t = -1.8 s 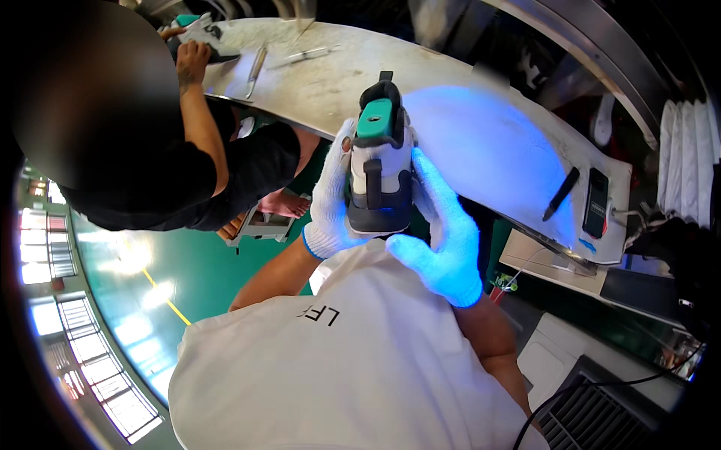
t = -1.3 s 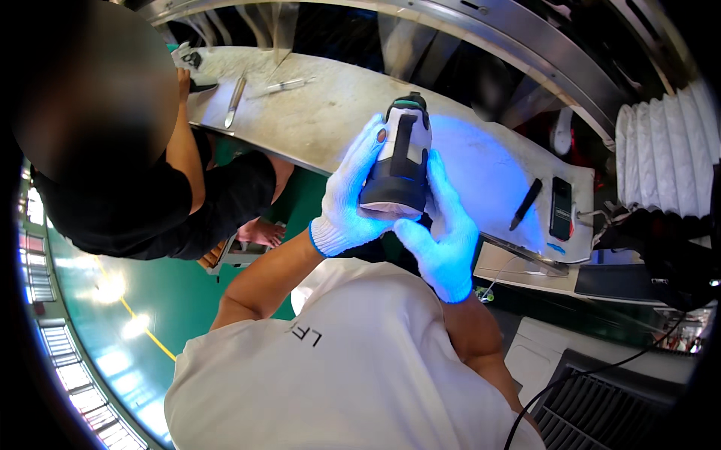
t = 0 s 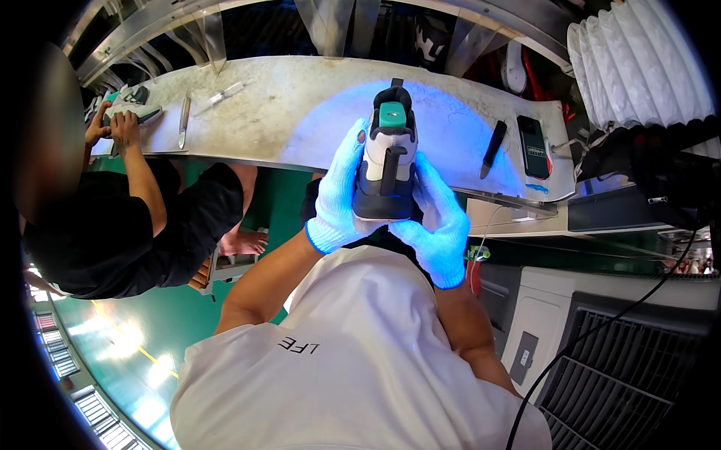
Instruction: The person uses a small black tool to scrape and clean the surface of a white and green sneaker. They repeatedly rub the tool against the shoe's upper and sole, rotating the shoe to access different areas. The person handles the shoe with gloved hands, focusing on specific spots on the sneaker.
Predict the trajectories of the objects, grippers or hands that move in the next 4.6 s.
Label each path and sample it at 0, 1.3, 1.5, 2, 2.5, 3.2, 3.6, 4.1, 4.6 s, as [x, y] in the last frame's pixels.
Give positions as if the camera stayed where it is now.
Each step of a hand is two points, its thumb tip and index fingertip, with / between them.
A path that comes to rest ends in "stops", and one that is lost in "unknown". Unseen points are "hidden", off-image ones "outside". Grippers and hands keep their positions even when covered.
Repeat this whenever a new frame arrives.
white, black and green sneaker with pink tread: [386, 157] [398, 134] [380, 120] [370, 121] [372, 120] [368, 127] outside hidden hidden
black-handled knife: [493, 148] [493, 148] [488, 146] [475, 139] [428, 152] [491, 135] [486, 132] [485, 139] [489, 142]
left hand: [356, 130]/[396, 124] [353, 159]/[383, 98] [346, 152]/[356, 106] [340, 151]/[330, 114] [344, 152]/[332, 118] [328, 162]/[321, 127] [294, 16]/outside unknown
right hand: [388, 223]/[421, 157] [433, 134]/[436, 127] [451, 127]/[478, 109] [464, 147]/[484, 128] [415, 154]/[428, 163] [475, 133]/[504, 120] [474, 136]/[494, 126] [473, 143]/[490, 133] [485, 141]/[503, 133]

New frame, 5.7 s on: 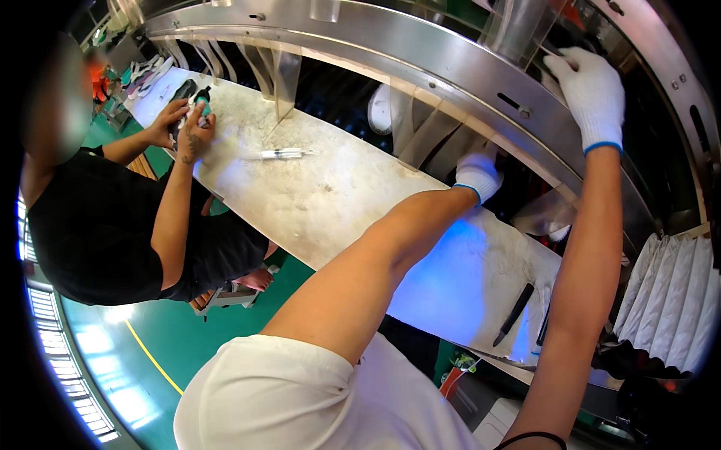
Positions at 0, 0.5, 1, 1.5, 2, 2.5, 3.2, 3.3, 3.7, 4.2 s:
white sneaker upper on green last: hidden [425, 269] [416, 243] [369, 272] [381, 283] [381, 280] [460, 357] [452, 358] [443, 372] [440, 366]
black shoe sole with pink tread: hidden hidden hidden [455, 294] [451, 303] [442, 302] [444, 379] [437, 382] [419, 397] [421, 399]
left hand: [498, 168]/[490, 151] [393, 249]/[395, 229] [445, 321]/[463, 292] [376, 335]/[397, 327] [358, 334]/[375, 336] [353, 316]/[369, 316] [433, 357]/[432, 357] [420, 362]/[423, 363] [416, 408]/[399, 389] [420, 403]/[397, 398]
right hand: [556, 57]/[564, 55] [547, 54]/[552, 45] [594, 101]/[597, 89] [424, 349]/[444, 331] [424, 348]/[444, 332] [421, 339]/[444, 330] [458, 381]/[476, 361] [450, 387]/[467, 370] [413, 400]/[437, 393] [410, 395]/[436, 400]

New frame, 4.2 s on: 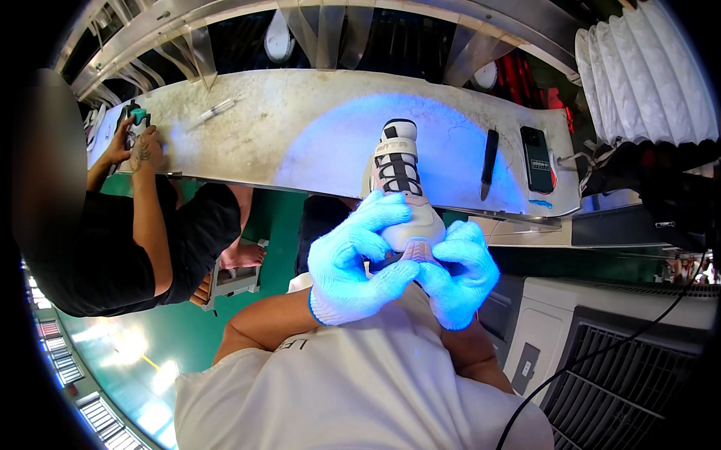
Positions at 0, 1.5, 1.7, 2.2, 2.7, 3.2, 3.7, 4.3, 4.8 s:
white sneaker upper on green last: [401, 186] [402, 160] [402, 154] [396, 152] [384, 161] [375, 151] [371, 148] [362, 141] [351, 138]
black shoe sole with pink tread: [415, 256] [380, 225] [377, 217] [371, 208] [372, 210] [354, 198] [356, 185] [351, 175] [332, 170]
left hand: [416, 262]/[385, 262] [384, 248]/[382, 197] [375, 237]/[374, 186] [371, 216]/[359, 168] [359, 207]/[347, 161] [354, 205]/[340, 159] [346, 184]/[341, 143] [332, 175]/[329, 137] [343, 145]/[311, 127]
right hand: [403, 260]/[431, 251] [370, 227]/[411, 181] [359, 222]/[401, 175] [344, 216]/[393, 165] [350, 226]/[397, 181] [335, 213]/[370, 157] [341, 213]/[379, 167] [341, 200]/[380, 152] [324, 188]/[359, 145]

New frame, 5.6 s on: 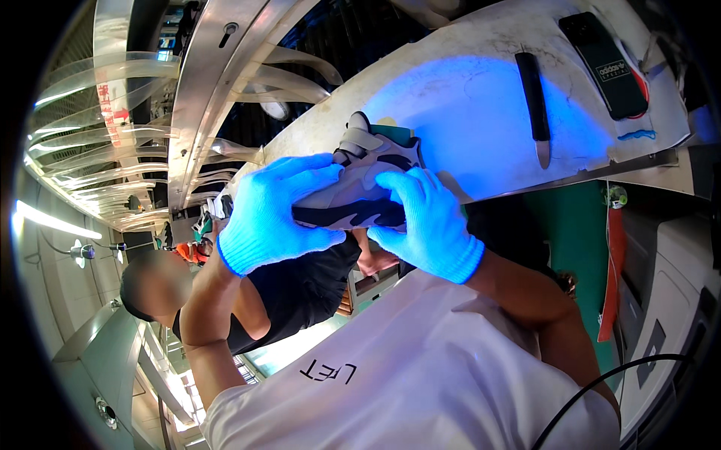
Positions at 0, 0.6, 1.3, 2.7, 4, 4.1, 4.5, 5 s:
white sneaker upper on green last: [360, 174] [356, 173] [356, 175] [365, 162] [429, 164] [411, 180] [389, 231] [360, 249]
black shoe sole with pink tread: [358, 215] [351, 213] [357, 221] [348, 220] [463, 196] [452, 213] [397, 277] [356, 288]
left hand: [336, 234]/[336, 170] [322, 219]/[319, 177] [343, 219]/[339, 181] [377, 188]/[336, 170] [444, 264]/[445, 219] [442, 258]/[434, 215] [433, 296]/[414, 253] [381, 338]/[358, 326]
right hand: [376, 230]/[382, 181] [372, 226]/[376, 170] [366, 231]/[369, 178] [365, 221]/[370, 171] [457, 243]/[484, 187] [468, 259]/[519, 192] [367, 304]/[350, 258] [324, 352]/[337, 286]

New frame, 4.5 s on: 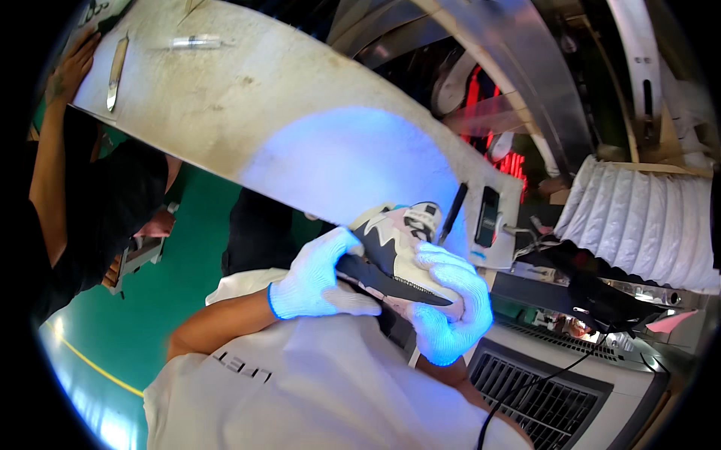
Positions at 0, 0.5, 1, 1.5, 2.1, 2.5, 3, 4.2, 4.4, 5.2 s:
white sneaker upper on green last: [400, 245] [379, 252] [398, 259] [409, 263] [415, 263] [417, 250] [431, 250] [383, 185] [389, 181] [388, 192]
black shoe sole with pink tread: [389, 287] [350, 292] [358, 265] [371, 270] [410, 334] [428, 329] [422, 292] [416, 259] [413, 255] [373, 227]
left hand: [377, 308]/[354, 264] [364, 349]/[354, 338] [385, 348]/[396, 339] [412, 347]/[427, 324] [403, 341]/[424, 323] [419, 336]/[437, 315] [404, 311]/[411, 257] [409, 264]/[428, 234] [403, 255]/[421, 232] [340, 243]/[351, 201]
right hand: [395, 310]/[429, 265] [362, 377]/[373, 289] [405, 379]/[413, 322] [401, 356]/[423, 318] [418, 357]/[416, 305] [430, 341]/[437, 294] [419, 327]/[450, 268] [400, 278]/[414, 233] [398, 270]/[417, 227] [387, 246]/[412, 204]

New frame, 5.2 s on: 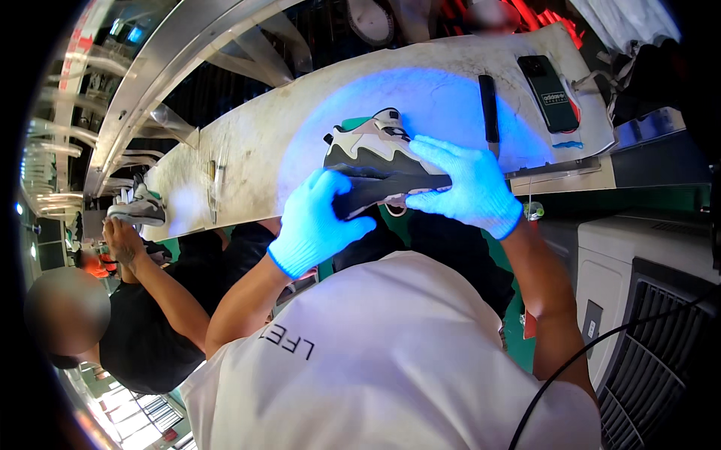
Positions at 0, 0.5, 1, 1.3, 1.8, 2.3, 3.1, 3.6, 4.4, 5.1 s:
white sneaker upper on green last: [377, 152] [381, 142] [371, 132] [370, 132] [376, 153] [380, 127] [360, 125] [367, 119] [380, 233] [378, 235]
black shoe sole with pink tread: [385, 190] [400, 182] [401, 181] [405, 194] [382, 189] [412, 120] [392, 143] [394, 175] [384, 287] [379, 283]
left hand: [368, 220]/[347, 182] [389, 202]/[375, 173] [391, 199]/[387, 159] [397, 201]/[400, 154] [326, 173]/[317, 134] [364, 184]/[346, 106] [368, 165]/[368, 84] [413, 196]/[347, 140] [386, 292]/[366, 271] [379, 288]/[355, 269]
right hand: [412, 201]/[416, 144] [408, 199]/[410, 142] [405, 203]/[403, 148] [396, 176]/[403, 149] [427, 156]/[442, 132] [401, 94]/[390, 89] [379, 102]/[369, 47] [382, 197]/[404, 141] [395, 303]/[387, 267] [381, 294]/[386, 268]

